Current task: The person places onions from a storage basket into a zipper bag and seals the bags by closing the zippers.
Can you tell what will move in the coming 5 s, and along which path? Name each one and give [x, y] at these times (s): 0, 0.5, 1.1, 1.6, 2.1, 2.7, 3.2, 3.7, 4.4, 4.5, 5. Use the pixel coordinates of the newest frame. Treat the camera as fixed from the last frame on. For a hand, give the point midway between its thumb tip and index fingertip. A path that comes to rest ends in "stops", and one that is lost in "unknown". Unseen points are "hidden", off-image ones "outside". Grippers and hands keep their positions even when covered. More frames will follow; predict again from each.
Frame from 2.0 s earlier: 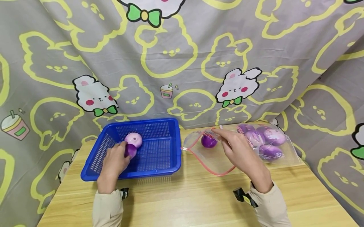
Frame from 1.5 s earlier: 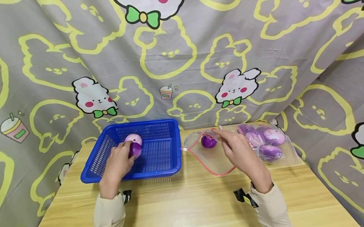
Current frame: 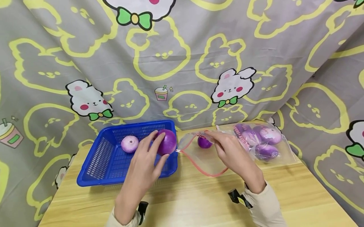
dark purple onion: [166, 143] [190, 153] [200, 161] [206, 162] [213, 148] stops
left hand: [167, 147] [191, 161] [201, 166] [200, 168] [199, 174] [190, 164] [171, 155] [153, 158] [132, 149] stops

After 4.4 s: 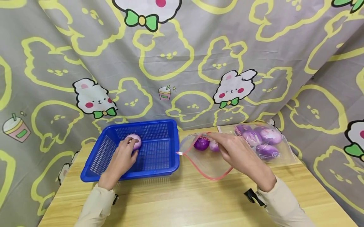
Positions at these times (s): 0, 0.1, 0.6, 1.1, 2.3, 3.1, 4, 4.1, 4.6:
pale purple onion: [134, 142] [134, 142] [135, 142] [141, 146] [155, 144] [171, 146] [205, 157] [204, 157] [208, 152]
left hand: [136, 147] [135, 145] [135, 146] [140, 146] [155, 142] [172, 150] [199, 163] [198, 164] [194, 162]

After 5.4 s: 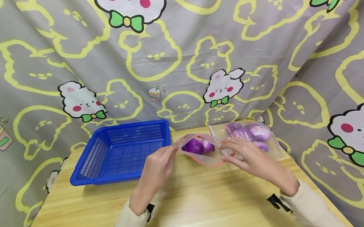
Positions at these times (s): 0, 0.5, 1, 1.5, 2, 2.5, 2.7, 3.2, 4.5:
dark purple onion: [208, 146] [213, 151] [218, 163] hidden hidden hidden hidden hidden [209, 166]
pale purple onion: [195, 148] [196, 151] [200, 160] [194, 172] [194, 172] [194, 170] [190, 165] [193, 163] [192, 163]
clear bag with red zipper: [205, 150] [203, 147] [205, 154] [210, 155] [208, 157] [206, 160] [201, 164] stops
left hand: [177, 151] [165, 136] [168, 145] [171, 149] [170, 153] [169, 155] [167, 155] [167, 156] [164, 154]
right hand: [221, 155] [236, 131] [240, 127] [173, 146] [172, 149] [177, 151] [181, 150] [189, 149] [207, 145]

